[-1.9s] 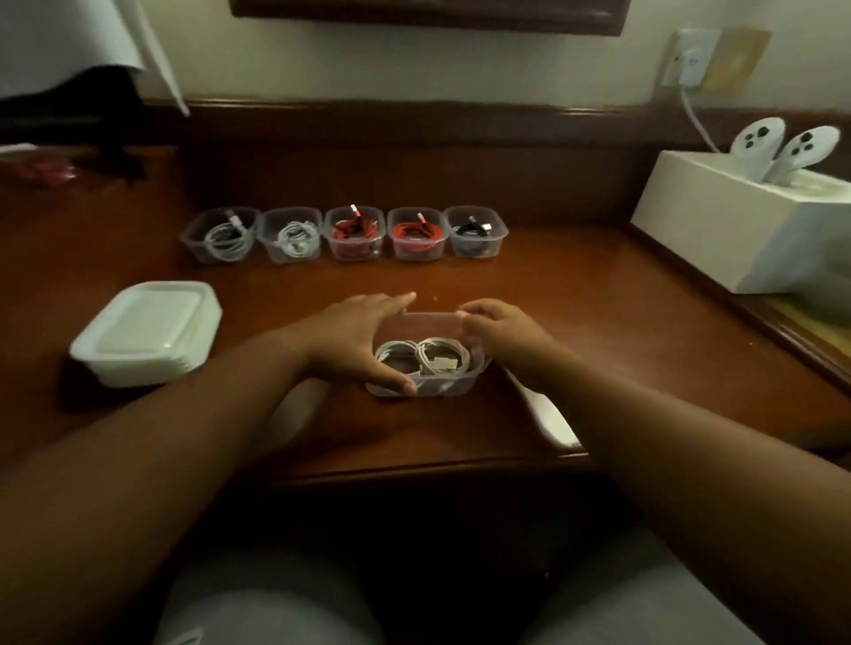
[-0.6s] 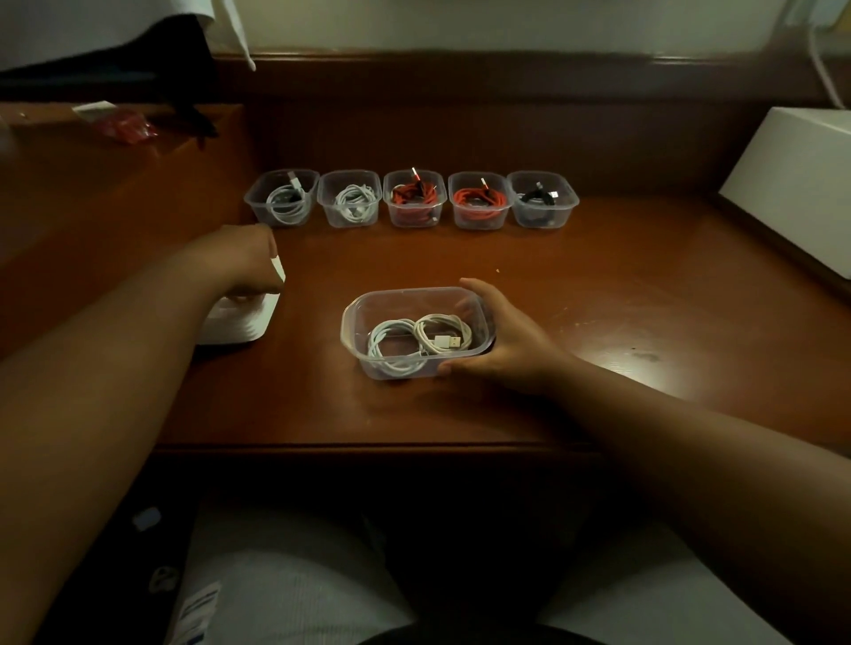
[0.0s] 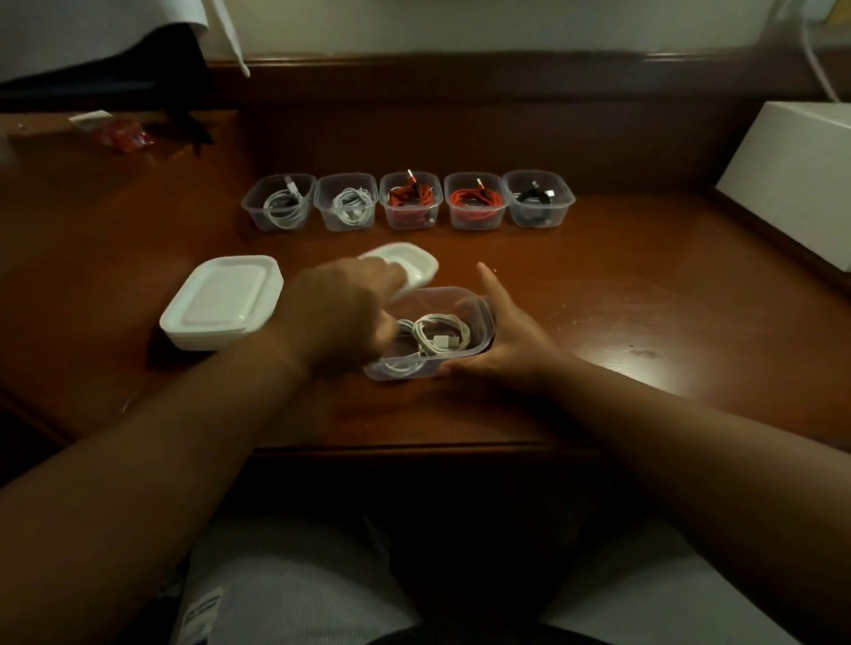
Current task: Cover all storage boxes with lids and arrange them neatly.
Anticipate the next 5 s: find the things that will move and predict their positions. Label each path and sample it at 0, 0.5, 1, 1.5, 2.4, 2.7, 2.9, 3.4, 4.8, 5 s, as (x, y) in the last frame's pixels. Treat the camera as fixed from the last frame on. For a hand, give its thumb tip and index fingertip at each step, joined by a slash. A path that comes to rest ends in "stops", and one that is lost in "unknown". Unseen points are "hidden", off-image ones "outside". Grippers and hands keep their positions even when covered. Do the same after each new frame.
clear box with two white cable coils: (428, 336) (433, 362) (422, 369) (438, 361) (574, 291) (629, 283) (602, 286) stops
clear box with black and white cables: (279, 203) (279, 203) (279, 203) (279, 203) (279, 203) (279, 203) (279, 203) (279, 203) (353, 271) (386, 300)
white plastic lid: (388, 271) (425, 318) (426, 323) (436, 314) (592, 261) (602, 257) stops
white plastic lid: (222, 295) (222, 295) (222, 295) (222, 295) (222, 295) (222, 295) (222, 295) (203, 269) (205, 293) (228, 303)
left hand: (387, 314)/(400, 285) (450, 340)/(455, 298) (449, 348)/(438, 285) (466, 337)/(443, 281) (557, 298)/(567, 241) (399, 256)/(393, 246) (299, 257)/(287, 242) (279, 262)/(274, 245) (263, 307)/(253, 308) (258, 308)/(261, 302)
right hand: (443, 370)/(479, 263) (443, 366)/(475, 267) (467, 313)/(460, 285) (484, 309)/(481, 271) (603, 281)/(609, 265) (534, 277)/(531, 249) (436, 288)/(424, 252) (258, 240)/(269, 203) (374, 311)/(368, 288) (389, 333)/(414, 287)

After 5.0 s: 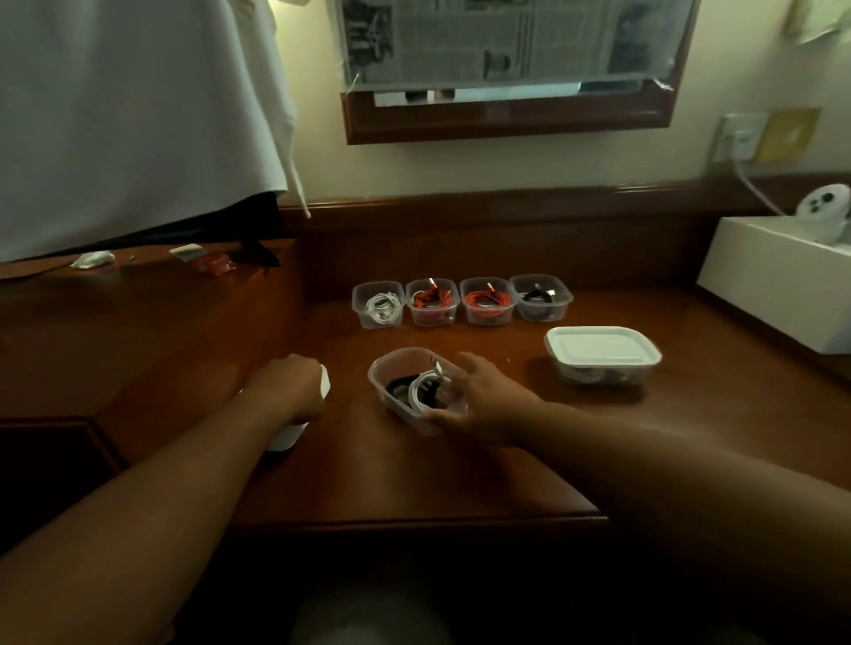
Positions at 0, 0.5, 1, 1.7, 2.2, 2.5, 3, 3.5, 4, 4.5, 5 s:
clear box with black and white cables: (416, 388) (476, 411) (514, 427) (534, 429) (507, 436) (507, 434) (507, 432) (427, 411) (334, 337) (330, 319) (322, 322)
clear box with white cables: (379, 305) (379, 305) (379, 305) (379, 305) (379, 305) (379, 305) (379, 305) (379, 305) (379, 305) (378, 305) (390, 346)
white plastic lid: (306, 392) (363, 348) (521, 386) (520, 389) (514, 397) (514, 397) (506, 393) (425, 368) (322, 310) (322, 296) (323, 300)
left hand: (309, 397)/(311, 392) (357, 368)/(361, 342) (492, 423)/(506, 407) (533, 430)/(511, 359) (527, 437)/(512, 368) (533, 443)/(512, 370) (526, 410)/(511, 371) (443, 415)/(438, 364) (348, 340)/(330, 318) (341, 322)/(324, 290) (326, 373)/(312, 370)
right hand: (422, 416)/(439, 376) (506, 436)/(508, 368) (527, 434)/(534, 354) (521, 434)/(524, 370) (528, 410)/(522, 372) (535, 411)/(524, 367) (530, 399)/(519, 358) (463, 351)/(469, 352) (393, 333)/(386, 309) (376, 339)/(371, 313) (401, 389)/(392, 347)

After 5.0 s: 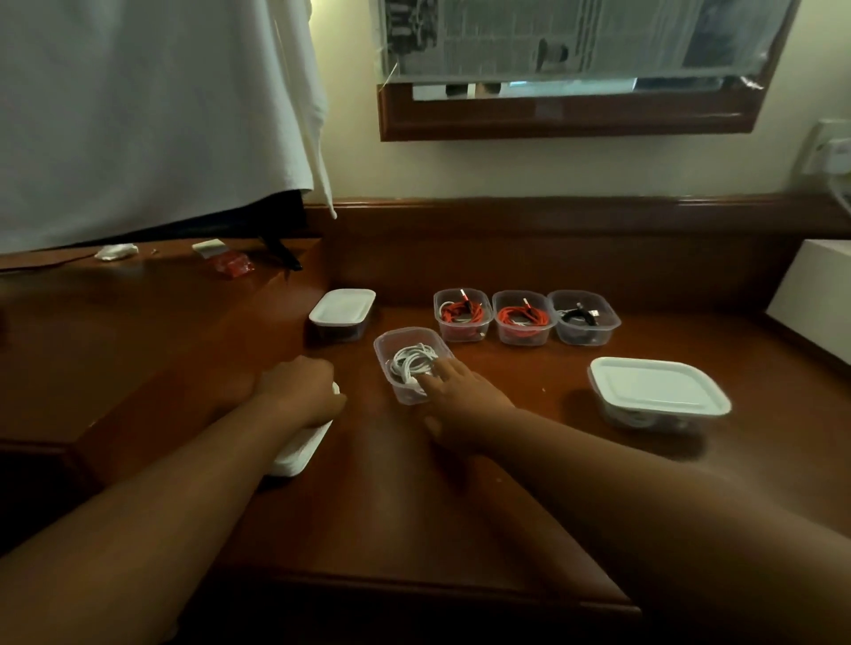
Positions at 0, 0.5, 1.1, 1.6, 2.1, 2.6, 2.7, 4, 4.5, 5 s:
clear box with white cables: (414, 364) (463, 430) (478, 437) (508, 472) (510, 476) (512, 471) (514, 469) (409, 362) (406, 330) (401, 329)
white plastic lid: (306, 432) (308, 428) (446, 398) (491, 433) (489, 431) (487, 422) (488, 421) (402, 330) (401, 306) (401, 305)
left hand: (343, 391)/(328, 385) (320, 421)/(328, 429) (427, 413)/(432, 402) (521, 455)/(503, 396) (521, 461)/(496, 393) (527, 456)/(487, 385) (529, 453)/(482, 383) (423, 362)/(399, 325) (420, 332)/(399, 301) (413, 338)/(392, 289)
right hand: (423, 417)/(416, 368) (480, 474)/(507, 403) (499, 479)/(527, 384) (498, 475)/(510, 409) (490, 477)/(519, 391) (496, 477)/(517, 393) (495, 472)/(517, 389) (451, 366)/(446, 321) (447, 348)/(454, 310) (451, 360)/(453, 320)

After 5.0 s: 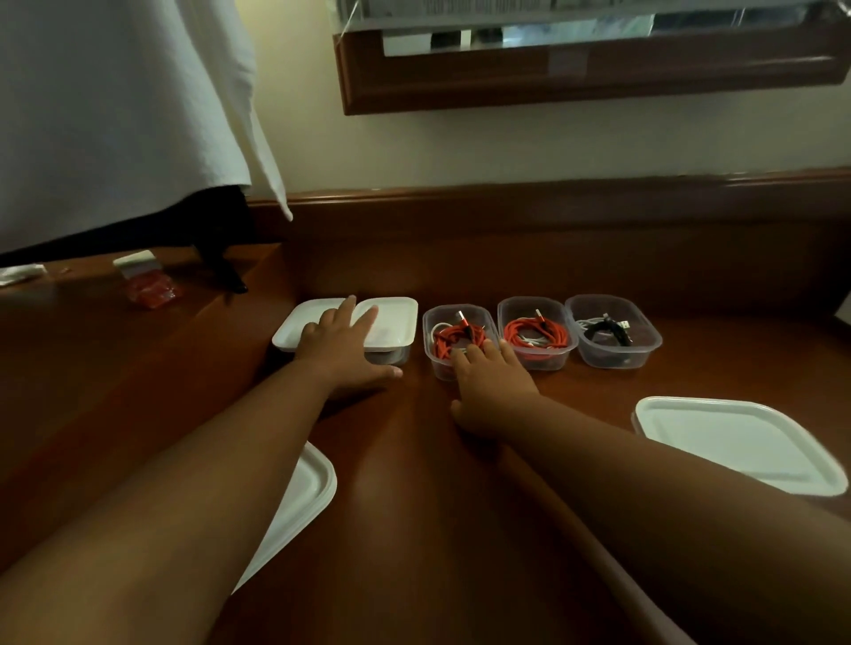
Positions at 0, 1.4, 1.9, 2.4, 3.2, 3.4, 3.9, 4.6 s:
clear box with red and white cables: (460, 339) (505, 573) (511, 576) (561, 597) (579, 623) (578, 626) (578, 636) (509, 618)
white plastic lid: (293, 503) (269, 502) (461, 479) (502, 532) (529, 542) (528, 548) (533, 559) (518, 550)
left hand: (400, 370)/(372, 306) (282, 539)/(297, 525) (447, 531)/(467, 502) (533, 611)/(542, 587) (600, 615)/(545, 469) (592, 605)/(534, 472) (590, 616)/(530, 474) (500, 511)/(518, 460)
right hand: (450, 400)/(451, 345) outside/(542, 498) (533, 644)/(512, 541) outside/(569, 455) (540, 628)/(558, 468) (538, 623)/(542, 477) (531, 634)/(550, 465) (566, 551)/(541, 470)

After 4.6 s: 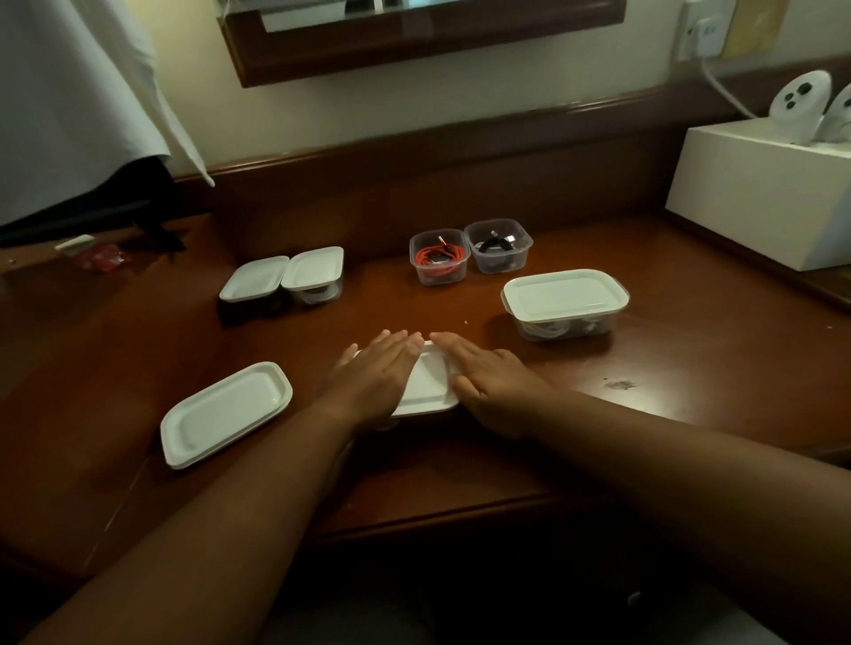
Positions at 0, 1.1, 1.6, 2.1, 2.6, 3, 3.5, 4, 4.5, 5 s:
clear box with red and white cables: (412, 420) (382, 315) (383, 282) (374, 282) stops
clear box with orange-red cable: (439, 255) (433, 243) (432, 248) (416, 307) (395, 386) (395, 385) (430, 386) (424, 406) (428, 409) (422, 404)
white plastic lid: (415, 380) (374, 284) (374, 256) stops
white plastic lid: (226, 412) (226, 412) (234, 415) (242, 417) (241, 402) (253, 392) (384, 359) (405, 364) (409, 367) (412, 361)
left hand: (402, 361)/(416, 331) (374, 321)/(378, 282) (380, 289)/(376, 249) (304, 384)/(289, 379) (244, 428)/(257, 424) (266, 401)/(258, 396) (398, 401)/(403, 383) (434, 392)/(408, 324) (439, 392)/(408, 334) (441, 388)/(412, 331)
right hand: (446, 373)/(429, 330) (423, 296)/(422, 255) (422, 298)/(424, 270) (408, 353)/(405, 329) (429, 406)/(433, 345) (436, 404)/(440, 336) (434, 407)/(455, 320) (439, 403)/(442, 337) (434, 409)/(444, 336) (440, 406)/(436, 335)

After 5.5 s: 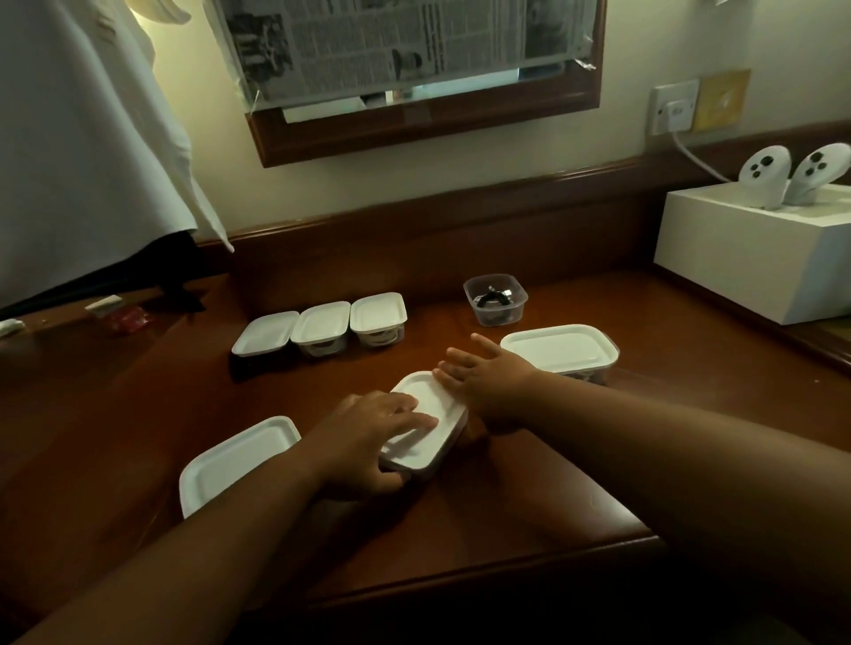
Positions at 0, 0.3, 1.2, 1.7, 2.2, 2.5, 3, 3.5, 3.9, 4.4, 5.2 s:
clear box with orange-red cable: (432, 465) (438, 398) (446, 323) (433, 326) stops
clear box with small black cable coil: (496, 299) (496, 299) (502, 299) (508, 338) (401, 408) (406, 412) (431, 427) (431, 441) (431, 444) (423, 441) (418, 466)
white plastic lid: (422, 420) (431, 360) (435, 298) stops
white plastic lid: (237, 463) (237, 463) (237, 463) (237, 463) (252, 455) (272, 441) (399, 399) (416, 405) (421, 406) (421, 402) (404, 411)
left hand: (412, 477)/(437, 416) (438, 401)/(435, 366) (444, 326)/(438, 294) (378, 382)/(369, 376) (284, 476)/(282, 464) (287, 455)/(289, 444) (396, 440)/(403, 425) (435, 416)/(425, 366) (442, 429)/(436, 371) (425, 380)/(431, 363) (433, 466)/(432, 390)
right hand: (474, 421)/(430, 368) (475, 370)/(463, 331) (494, 334)/(501, 310) (464, 376)/(478, 370) (415, 464)/(375, 429) (412, 476)/(415, 413) (432, 455)/(458, 372) (426, 456)/(450, 372) (427, 450)/(453, 376) (440, 412)/(455, 374) (443, 371)/(441, 356)

